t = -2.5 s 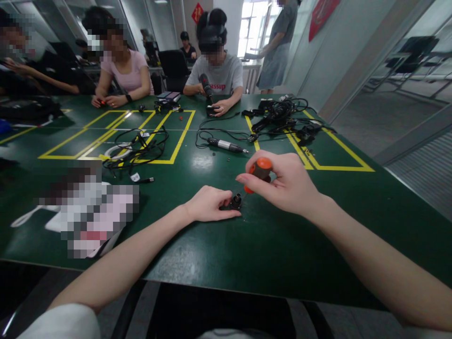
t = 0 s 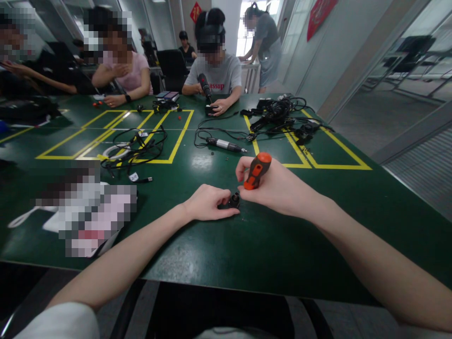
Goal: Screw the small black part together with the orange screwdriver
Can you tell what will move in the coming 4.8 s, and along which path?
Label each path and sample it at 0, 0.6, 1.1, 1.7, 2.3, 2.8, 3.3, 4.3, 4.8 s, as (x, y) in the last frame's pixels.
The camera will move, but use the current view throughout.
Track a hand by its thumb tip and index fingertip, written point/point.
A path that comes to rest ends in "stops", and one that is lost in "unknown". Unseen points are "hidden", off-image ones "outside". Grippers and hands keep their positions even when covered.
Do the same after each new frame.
orange and black screwdriver: (255, 174) (253, 176) (252, 179) (254, 174) (252, 173) (249, 173) (251, 165) (252, 173) (256, 169)
left hand: (238, 213)/(220, 208) (238, 212)/(221, 208) (237, 212)/(222, 208) (238, 213)/(221, 208) (238, 212)/(228, 205) (238, 212)/(227, 206) (238, 213)/(227, 205) (237, 213)/(226, 206) (233, 214)/(220, 208)
right hand: (244, 192)/(243, 186) (243, 195)/(242, 187) (235, 202)/(244, 199) (238, 200)/(236, 187) (237, 201)/(237, 189) (236, 198)/(236, 193) (234, 188)/(242, 183) (237, 166)/(238, 168) (253, 147)/(254, 165)

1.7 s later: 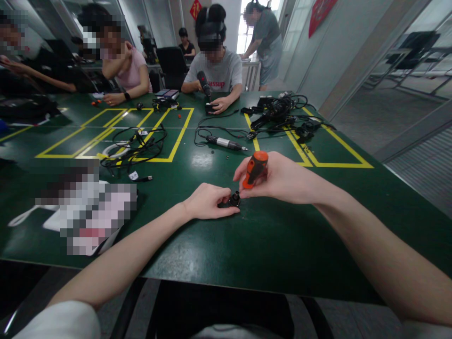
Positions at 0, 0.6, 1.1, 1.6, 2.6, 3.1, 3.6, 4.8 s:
orange and black screwdriver: (254, 172) (252, 171) (249, 172) (252, 164) (253, 171) (257, 167) (267, 168) (268, 169)
left hand: (238, 211)/(222, 206) (238, 211)/(229, 204) (238, 211)/(227, 205) (238, 211)/(228, 204) (238, 212)/(226, 205) (233, 212)/(220, 206) (234, 210)/(223, 208) (227, 207)/(219, 208)
right hand: (239, 198)/(236, 186) (237, 199)/(237, 187) (236, 196)/(237, 191) (234, 186)/(242, 182) (237, 164)/(238, 166) (254, 145)/(255, 163) (273, 140)/(272, 164) (279, 143)/(267, 164)

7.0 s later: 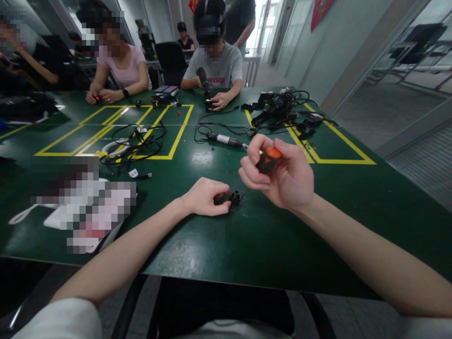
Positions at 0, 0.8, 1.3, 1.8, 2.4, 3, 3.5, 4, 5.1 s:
orange and black screwdriver: (266, 164) (268, 167) (268, 165) (270, 167) (274, 168) (272, 166) (266, 166) (271, 166) (258, 170)
left hand: (228, 204)/(221, 203) (231, 205)/(218, 195) (230, 202)/(220, 192) (236, 216)/(236, 199) (232, 208)/(222, 205) (234, 209)/(224, 205) (233, 207)/(225, 204) (234, 210)/(224, 208) (237, 210)/(233, 196)
right hand: (274, 134)/(270, 161) (280, 134)/(266, 167) (273, 133)/(266, 172) (270, 129)/(270, 173) (273, 130)/(273, 175) (272, 129)/(271, 174) (278, 130)/(265, 163) (279, 150)/(269, 177) (244, 191)/(246, 185)

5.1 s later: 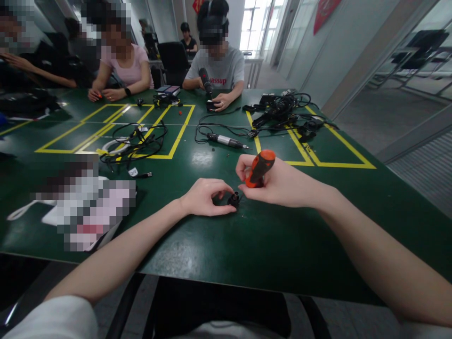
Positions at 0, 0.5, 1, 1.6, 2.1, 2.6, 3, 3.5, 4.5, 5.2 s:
orange and black screwdriver: (258, 171) (261, 173) (254, 169) (255, 173) (251, 167) (239, 174) (247, 161) (237, 158) (237, 162) (219, 160)
small black part: (232, 200) (229, 199) (228, 198) (228, 198) (227, 196) (229, 192) (234, 190) (234, 190) (240, 195) (237, 204)
left hand: (236, 211)/(232, 197) (234, 210)/(228, 202) (230, 207)/(229, 201) (237, 212)/(232, 200) (234, 207)/(232, 198) (228, 195)/(233, 193) (225, 180)/(230, 173) (242, 148)/(254, 123) (243, 158)/(249, 152) (233, 173)/(224, 171)
right hand: (243, 192)/(245, 186) (241, 191)/(247, 187) (243, 194)/(244, 189) (239, 200)/(244, 187) (237, 199)/(239, 187) (232, 191)/(228, 178) (233, 187)/(234, 180) (231, 181)/(231, 178) (237, 200)/(233, 191) (230, 213)/(228, 200)

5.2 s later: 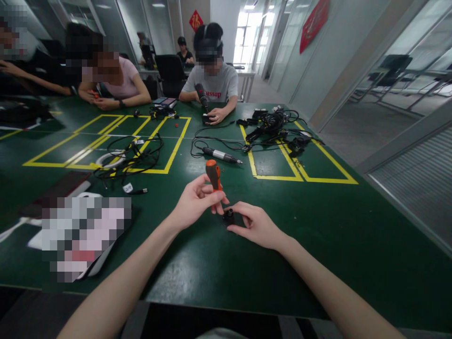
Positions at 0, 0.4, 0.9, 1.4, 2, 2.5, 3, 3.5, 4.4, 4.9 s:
orange and black screwdriver: (215, 179) (227, 180) (225, 179) (226, 176) (230, 176) (231, 177) (225, 179) (227, 180) (229, 187) (227, 184)
left hand: (229, 193)/(220, 188) (227, 191)/(226, 190) (228, 190)/(227, 188) (227, 188)/(230, 190) (221, 184)/(224, 186) (222, 185)/(223, 188) (232, 199)/(231, 187) (235, 201)/(229, 189) (228, 198)/(235, 199) (235, 205)/(230, 197)
right hand: (226, 228)/(223, 215) (229, 224)/(226, 217) (229, 223)/(227, 214) (232, 220)/(227, 211) (232, 221)/(230, 214) (232, 221)/(229, 214) (233, 221)/(228, 215) (225, 223)/(228, 216) stops

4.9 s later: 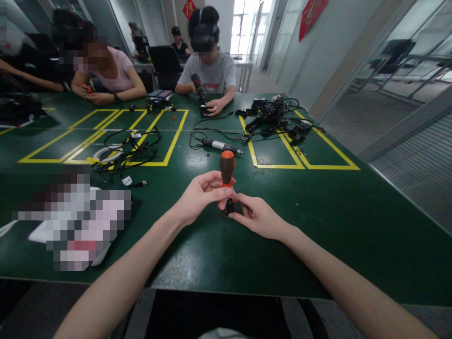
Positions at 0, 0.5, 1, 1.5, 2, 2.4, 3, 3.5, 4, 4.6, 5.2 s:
left hand: (236, 192)/(231, 186) (228, 177)/(238, 188) (236, 198)/(229, 185) (217, 175)/(233, 186) (223, 174)/(235, 177) (230, 185)/(237, 184) (229, 183)/(239, 179) (230, 190)/(229, 184) (223, 175)/(229, 177) (232, 191)/(228, 183) (224, 177)/(232, 184)

